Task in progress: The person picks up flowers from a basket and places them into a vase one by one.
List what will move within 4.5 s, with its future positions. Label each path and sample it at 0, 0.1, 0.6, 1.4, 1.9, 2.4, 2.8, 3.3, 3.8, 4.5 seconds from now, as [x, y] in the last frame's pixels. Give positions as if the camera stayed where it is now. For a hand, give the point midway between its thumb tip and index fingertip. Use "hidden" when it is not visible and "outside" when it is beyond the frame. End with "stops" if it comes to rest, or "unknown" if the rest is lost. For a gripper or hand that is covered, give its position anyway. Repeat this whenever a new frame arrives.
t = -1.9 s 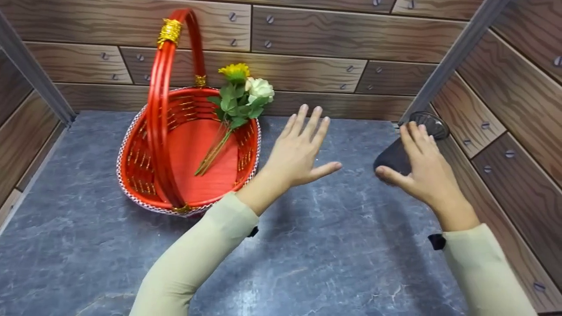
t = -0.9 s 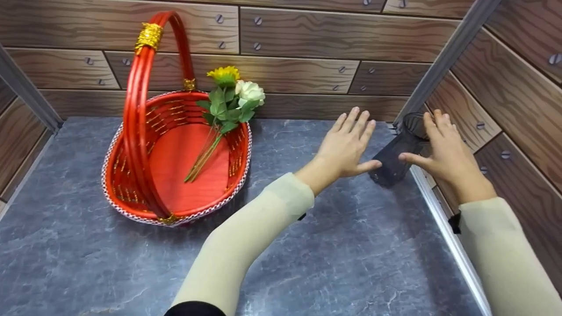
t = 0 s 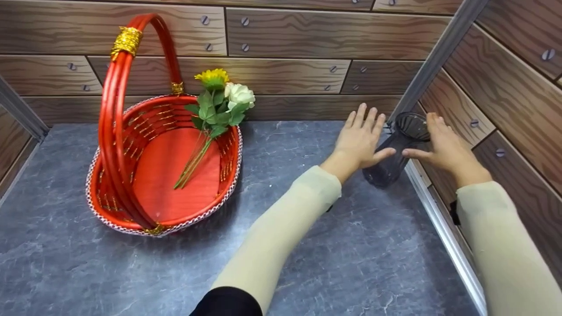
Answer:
dark glass vase: [394, 149] [394, 149] [396, 153] [375, 157] [359, 158] [340, 157] [326, 157] [309, 155] [291, 154] [276, 153]
left hand: [394, 138] [395, 138] [406, 134] [391, 133] [374, 134] [353, 132] [338, 131] [320, 130] [300, 129] [283, 129]
right hand: [421, 137] [422, 137] [421, 137] [399, 139] [383, 139] [364, 135] [349, 134] [331, 133] [312, 132] [296, 132]

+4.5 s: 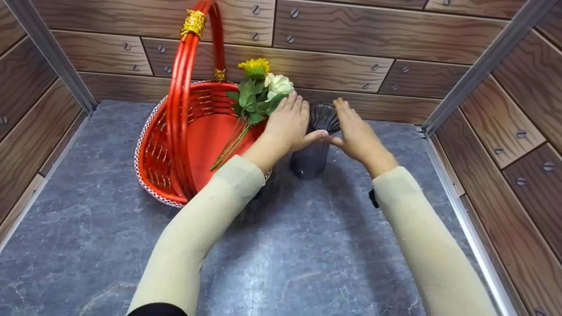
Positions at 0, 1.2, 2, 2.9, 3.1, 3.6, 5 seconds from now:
left hand: [324, 122] [188, 13] [178, 115] unknown

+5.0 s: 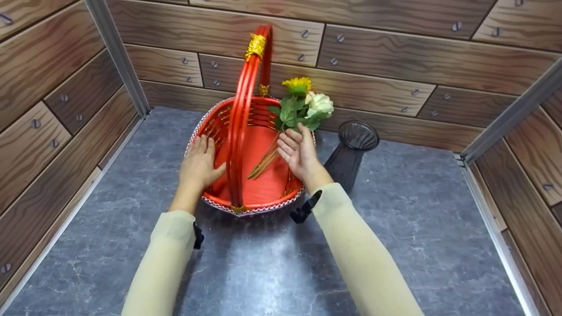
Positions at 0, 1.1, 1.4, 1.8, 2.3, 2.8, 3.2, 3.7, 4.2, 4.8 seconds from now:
yellow sunflower: [289, 109] [289, 109] [289, 109] [287, 108] [281, 111] [275, 111] [286, 103] [302, 96] [333, 91] [363, 85]
right hand: [300, 134] [288, 136] [289, 139] [285, 139] [281, 140] [276, 141] [284, 135] [297, 132] [323, 126] [356, 123]

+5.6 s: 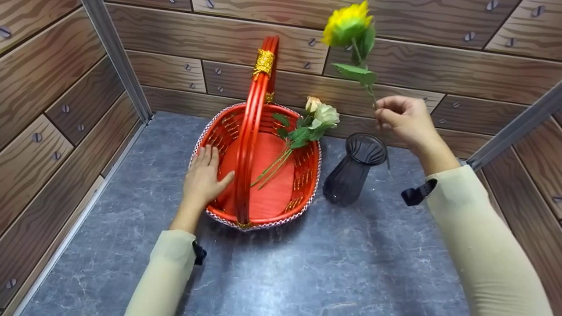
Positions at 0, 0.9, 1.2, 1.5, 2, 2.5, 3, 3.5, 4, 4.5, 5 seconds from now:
yellow sunflower: [362, 68] [333, 85] [349, 89] [359, 93] [357, 106] [357, 120] stops
right hand: [380, 119] [359, 133] [365, 137] [369, 141] [371, 146] [384, 146] [338, 167] [314, 164] [299, 159] [294, 158] [294, 156]

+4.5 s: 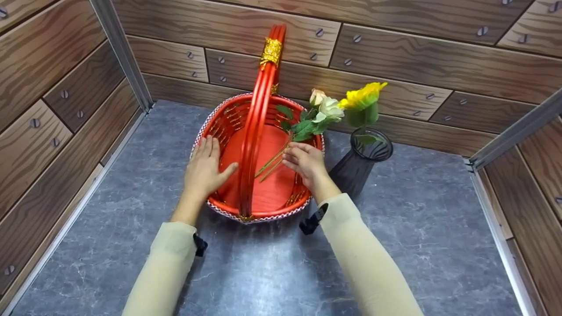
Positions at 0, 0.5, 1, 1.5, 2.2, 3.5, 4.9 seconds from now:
white rose: [314, 126] [314, 126] [314, 126] [314, 126] [315, 129] [310, 119] [332, 107]
right hand: [298, 151] [297, 150] [298, 151] [297, 152] [301, 150] [302, 146] [323, 142]

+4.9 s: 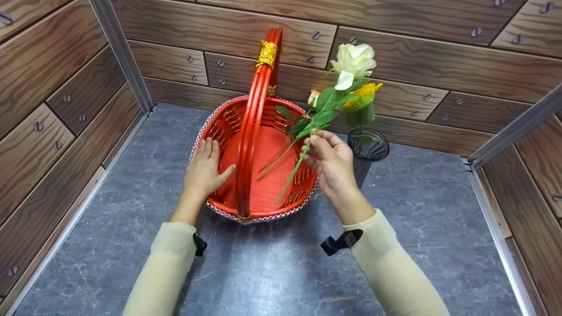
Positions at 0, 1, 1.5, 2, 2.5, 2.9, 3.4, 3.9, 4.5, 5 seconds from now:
white rose: [328, 107] [399, 105] [426, 104] [455, 102] [463, 101] [453, 104] [423, 108] [405, 103] [401, 108] [386, 125]
right hand: [321, 142] [378, 135] [403, 131] [422, 129] [428, 126] [419, 131] [399, 135] [391, 138] [390, 142] [393, 144]

